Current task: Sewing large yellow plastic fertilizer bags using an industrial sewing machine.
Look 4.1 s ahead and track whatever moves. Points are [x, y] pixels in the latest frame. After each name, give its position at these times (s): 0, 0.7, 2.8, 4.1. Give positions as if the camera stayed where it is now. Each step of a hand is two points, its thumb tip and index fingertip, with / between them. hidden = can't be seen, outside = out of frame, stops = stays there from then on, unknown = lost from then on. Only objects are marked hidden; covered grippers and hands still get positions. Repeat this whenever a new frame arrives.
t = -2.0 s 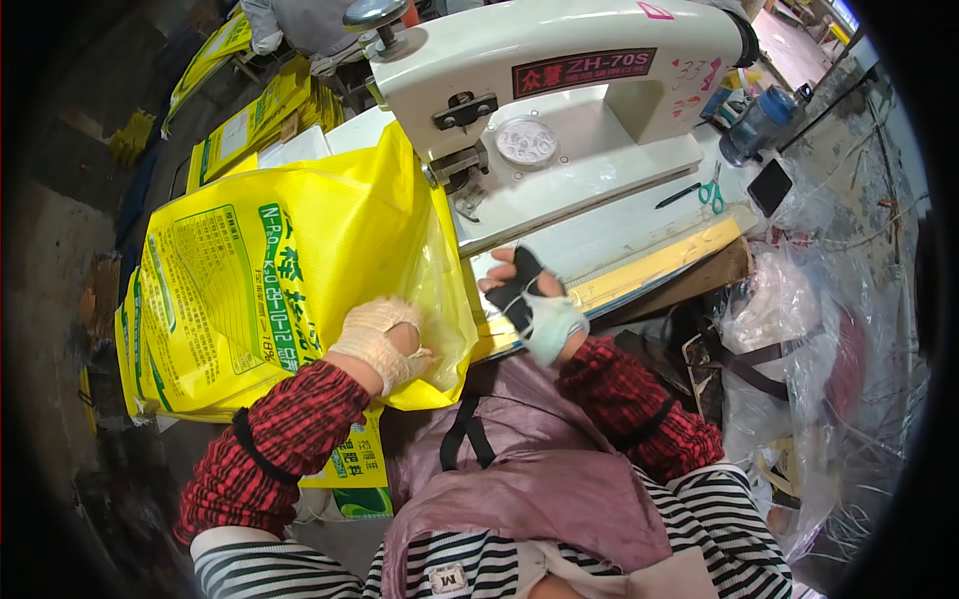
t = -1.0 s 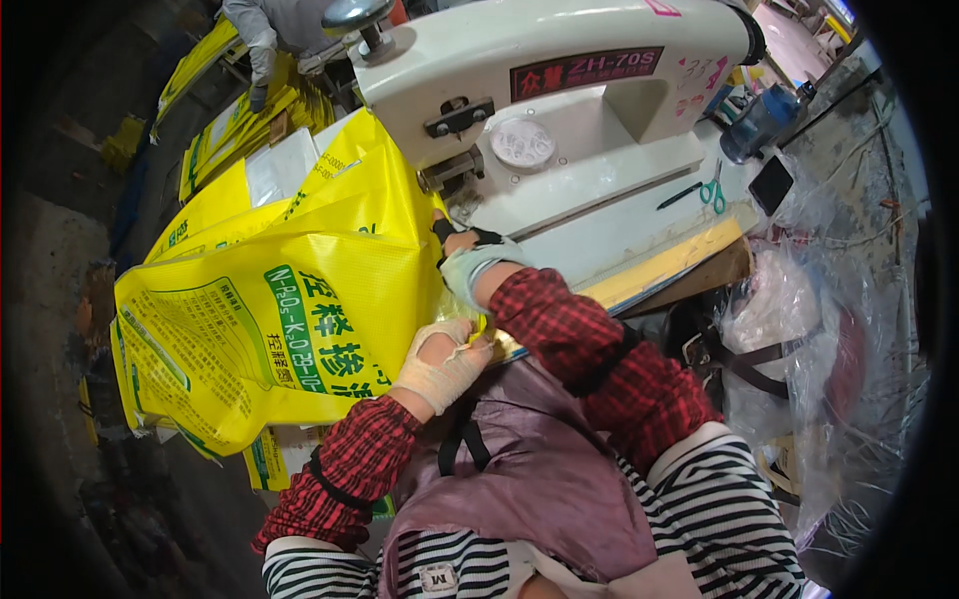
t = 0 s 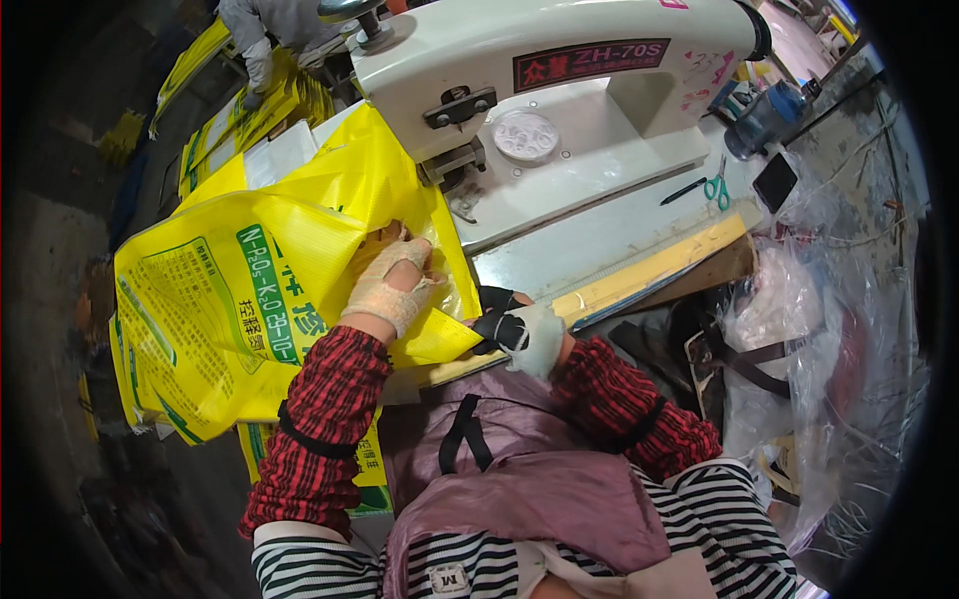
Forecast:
yellow plastic fertilizer bag: [285, 285] [294, 288] [119, 376] [282, 381]
left hand: [434, 276]/[426, 257] [455, 283]/[456, 271] [171, 422]/[165, 422] [286, 487]/[295, 461]
right hand: [480, 340]/[463, 317] [471, 262]/[461, 254] [434, 335]/[421, 312] [420, 421]/[427, 415]

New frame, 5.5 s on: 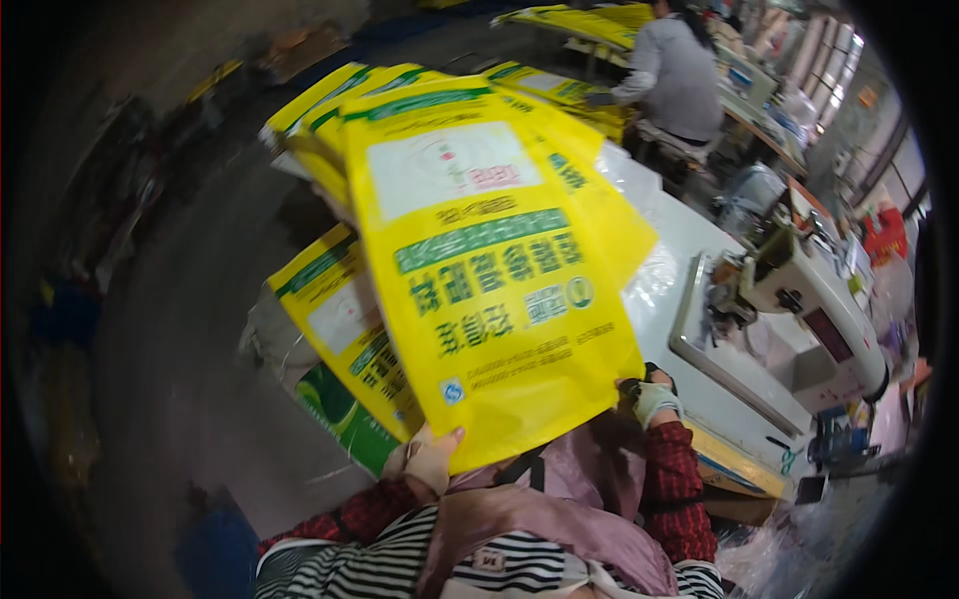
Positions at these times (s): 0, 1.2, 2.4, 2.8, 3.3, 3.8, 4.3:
yellow plastic fertilizer bag: [479, 262] [359, 342] [416, 298] stops
yellow plastic fertilizer bag: [592, 195] [592, 195] [510, 202] [517, 195] [505, 220] [525, 246] [509, 253]
left hand: [459, 433]/[459, 415] [383, 429]/[382, 420] [600, 318]/[595, 313] [540, 221]/[545, 231] [495, 348]/[487, 335] [500, 342]/[488, 340] [469, 406]/[464, 402]
right hand: [622, 378]/[634, 374] [505, 428]/[499, 414] [610, 340]/[613, 331] [630, 372]/[635, 365] [623, 313]/[617, 318] [705, 321]/[721, 315] [684, 290]/[700, 265]

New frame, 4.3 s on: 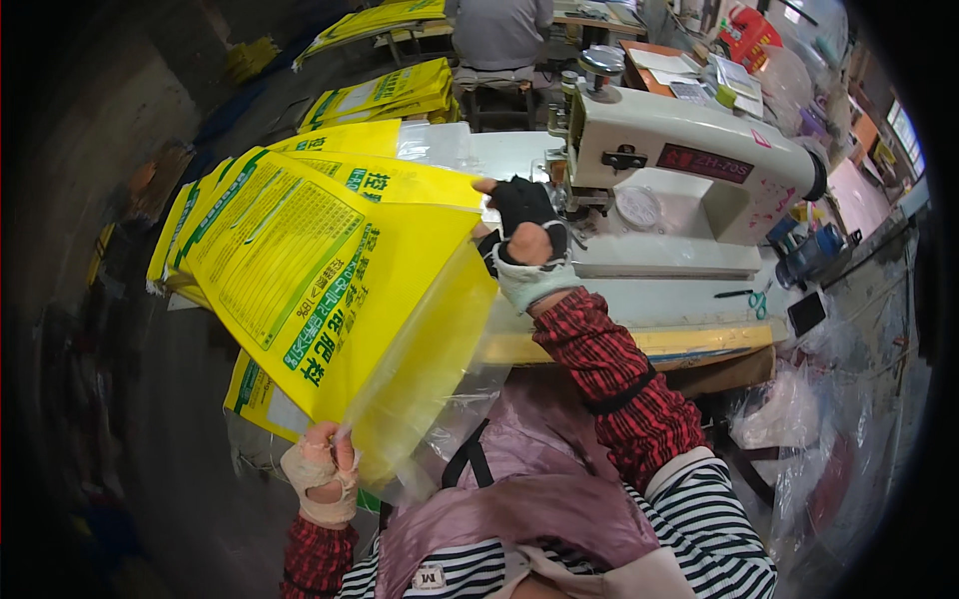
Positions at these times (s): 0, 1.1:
yellow plastic fertilizer bag: [330, 285] [290, 309]
left hand: [341, 432]/[336, 430] [272, 480]/[261, 463]
right hand: [483, 225]/[483, 193] [456, 362]/[442, 355]

